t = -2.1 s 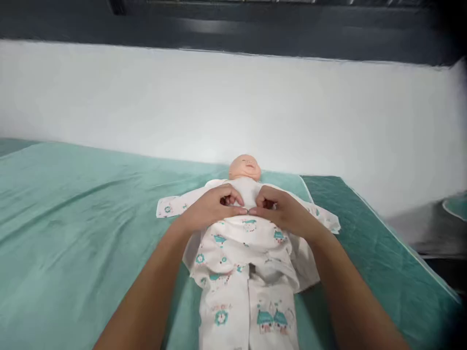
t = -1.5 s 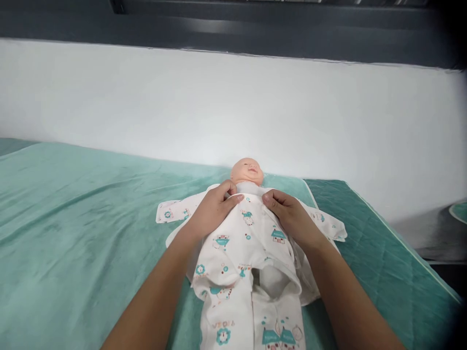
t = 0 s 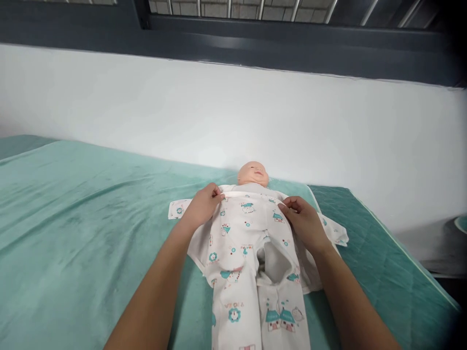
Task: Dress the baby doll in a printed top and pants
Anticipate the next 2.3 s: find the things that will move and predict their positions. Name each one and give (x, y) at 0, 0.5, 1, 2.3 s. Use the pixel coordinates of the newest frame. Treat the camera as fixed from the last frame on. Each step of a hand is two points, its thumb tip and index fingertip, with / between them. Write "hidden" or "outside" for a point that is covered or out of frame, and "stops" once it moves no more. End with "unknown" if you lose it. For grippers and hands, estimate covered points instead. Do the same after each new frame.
white printed baby pants: (252, 262) (254, 268) (255, 270) (260, 270)
left hand: (224, 195)/(221, 200) (225, 215)/(226, 218) (223, 230)/(227, 222) (229, 231)/(239, 229)
right hand: (281, 203)/(283, 205) (281, 220)/(282, 223) (284, 221)/(283, 223) (288, 218)/(281, 227)

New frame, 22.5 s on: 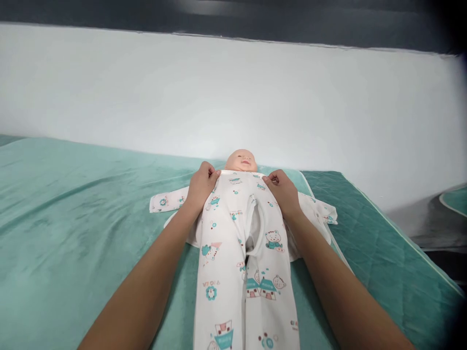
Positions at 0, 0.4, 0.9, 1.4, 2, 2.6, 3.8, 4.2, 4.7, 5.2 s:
white printed baby pants: (241, 248) (240, 250) (240, 251) (241, 251) (238, 251) (236, 254) (240, 295) (236, 313) (242, 289) (244, 333)
left hand: (218, 172)/(213, 175) (223, 176)/(223, 176) (222, 174)/(217, 179) (222, 176)/(225, 177) (222, 176)/(225, 179) (217, 175)/(217, 178) (192, 231)/(203, 219) (187, 277)/(195, 272) (195, 281)/(204, 277) (194, 277)/(203, 276)
right hand: (264, 178)/(267, 182) (264, 179)/(256, 176) (263, 180)/(256, 178) (264, 180)/(255, 177) (255, 221)/(241, 211) (245, 212)/(230, 216) outside outside outside unknown

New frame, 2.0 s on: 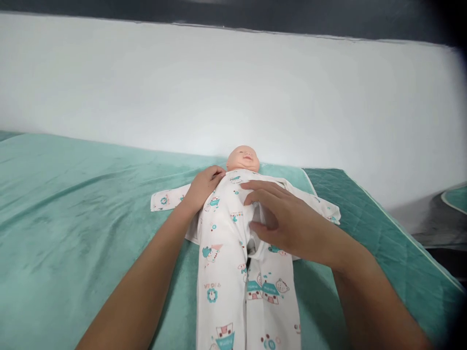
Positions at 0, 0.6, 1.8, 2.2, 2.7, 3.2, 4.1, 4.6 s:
white printed baby pants: (241, 250) (239, 253) (244, 295) (241, 314) (246, 289) (250, 335) (249, 303) (250, 312)
left hand: (224, 174)/(227, 177) (219, 172)/(219, 175) (194, 230)/(205, 218) (190, 277)/(197, 271) (197, 280)/(206, 275) stops
right hand: (259, 220)/(245, 210) (249, 211)/(234, 215) outside outside outside unknown

